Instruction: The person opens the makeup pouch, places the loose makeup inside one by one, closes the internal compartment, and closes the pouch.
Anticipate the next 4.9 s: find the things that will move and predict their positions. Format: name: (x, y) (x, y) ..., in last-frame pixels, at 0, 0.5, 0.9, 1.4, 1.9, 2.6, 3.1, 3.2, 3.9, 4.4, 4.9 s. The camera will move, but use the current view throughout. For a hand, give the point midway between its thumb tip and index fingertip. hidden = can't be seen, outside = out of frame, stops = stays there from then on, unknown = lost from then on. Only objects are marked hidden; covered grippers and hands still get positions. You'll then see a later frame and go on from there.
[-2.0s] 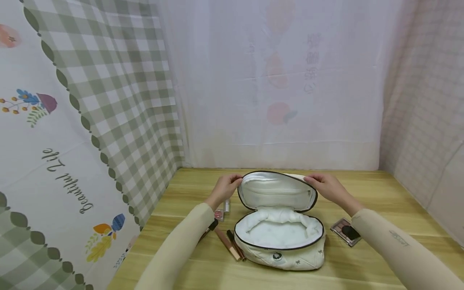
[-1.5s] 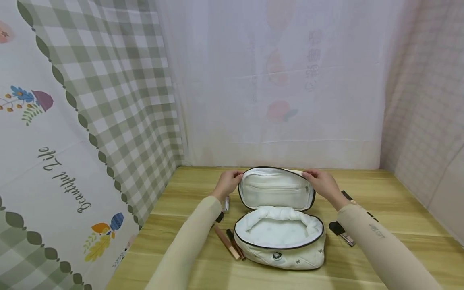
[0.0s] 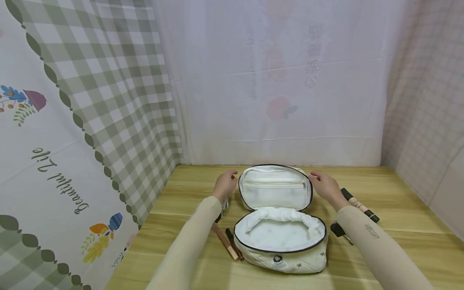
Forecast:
left hand: (241, 176) (244, 181) (240, 185) (239, 190) (236, 193) (229, 204) (221, 214) (219, 217) (205, 237) (202, 245) (199, 243)
right hand: (316, 174) (313, 176) (322, 178) (333, 180) (321, 194) (316, 203) (316, 205) (316, 204) (315, 193) stops

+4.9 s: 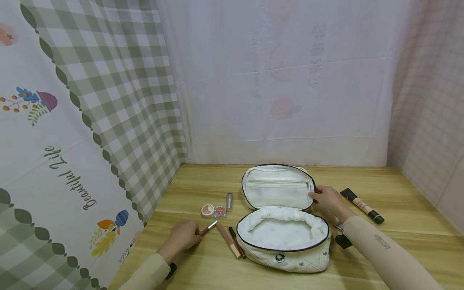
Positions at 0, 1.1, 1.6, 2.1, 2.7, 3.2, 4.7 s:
reddish makeup pen with silver cap: (207, 230) (208, 202) (218, 193) (227, 190) (237, 186) (248, 186) (275, 182)
left hand: (202, 241) (206, 209) (217, 199) (226, 195) (237, 190) (246, 189) (274, 184)
right hand: (316, 195) (316, 194) (314, 185) (310, 171) (311, 175) stops

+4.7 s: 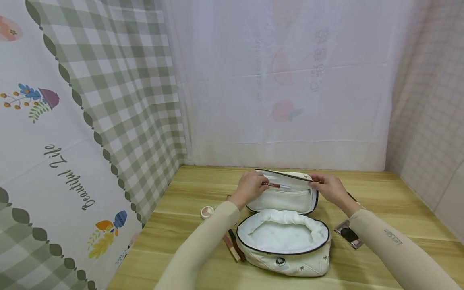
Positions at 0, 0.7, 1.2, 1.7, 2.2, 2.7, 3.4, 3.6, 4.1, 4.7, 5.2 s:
reddish makeup pen with silver cap: (276, 185) (281, 194) (282, 201) (284, 209) stops
left hand: (274, 187) (282, 194) (281, 196) (279, 201) (277, 197) (272, 194) (250, 193) (244, 195) (232, 210) (224, 229) (226, 235)

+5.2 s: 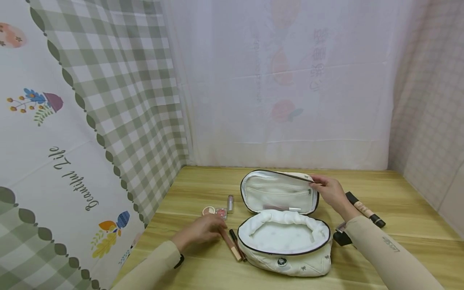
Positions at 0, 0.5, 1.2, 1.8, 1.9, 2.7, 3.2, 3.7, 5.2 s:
peach and brown makeup tube: (229, 243) (230, 243) (226, 246) (223, 245) (221, 244) (222, 223) (220, 206) (237, 198) (270, 191)
left hand: (227, 234) (227, 238) (222, 241) (218, 239) (216, 238) (216, 224) (214, 207) (230, 201) (263, 191)

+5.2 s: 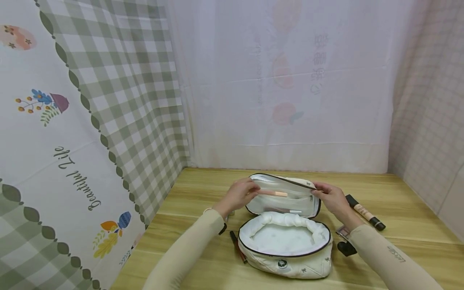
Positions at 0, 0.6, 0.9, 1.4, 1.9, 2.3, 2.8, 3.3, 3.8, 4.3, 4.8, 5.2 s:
peach and brown makeup tube: (270, 193) (277, 193) (278, 193) (283, 195) (284, 196) (285, 199) (287, 206) stops
left hand: (264, 193) (271, 193) (273, 193) (278, 194) (282, 198) (282, 200) (278, 205) (279, 201) (263, 194) (247, 199) (238, 221) (237, 237)

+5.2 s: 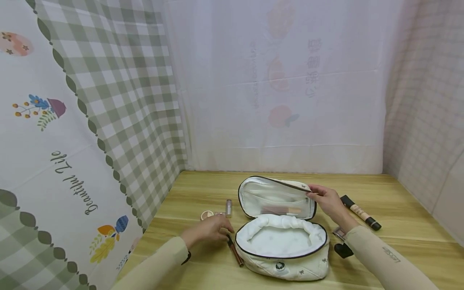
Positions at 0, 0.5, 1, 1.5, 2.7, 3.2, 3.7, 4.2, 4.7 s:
brown makeup pencil with black cap: (234, 250) (234, 250) (230, 250) (223, 244) (227, 210) (234, 204) (240, 200) (247, 197) (255, 196)
left hand: (235, 239) (235, 248) (230, 248) (221, 241) (227, 213) (233, 208) (239, 204) (246, 200) (255, 199)

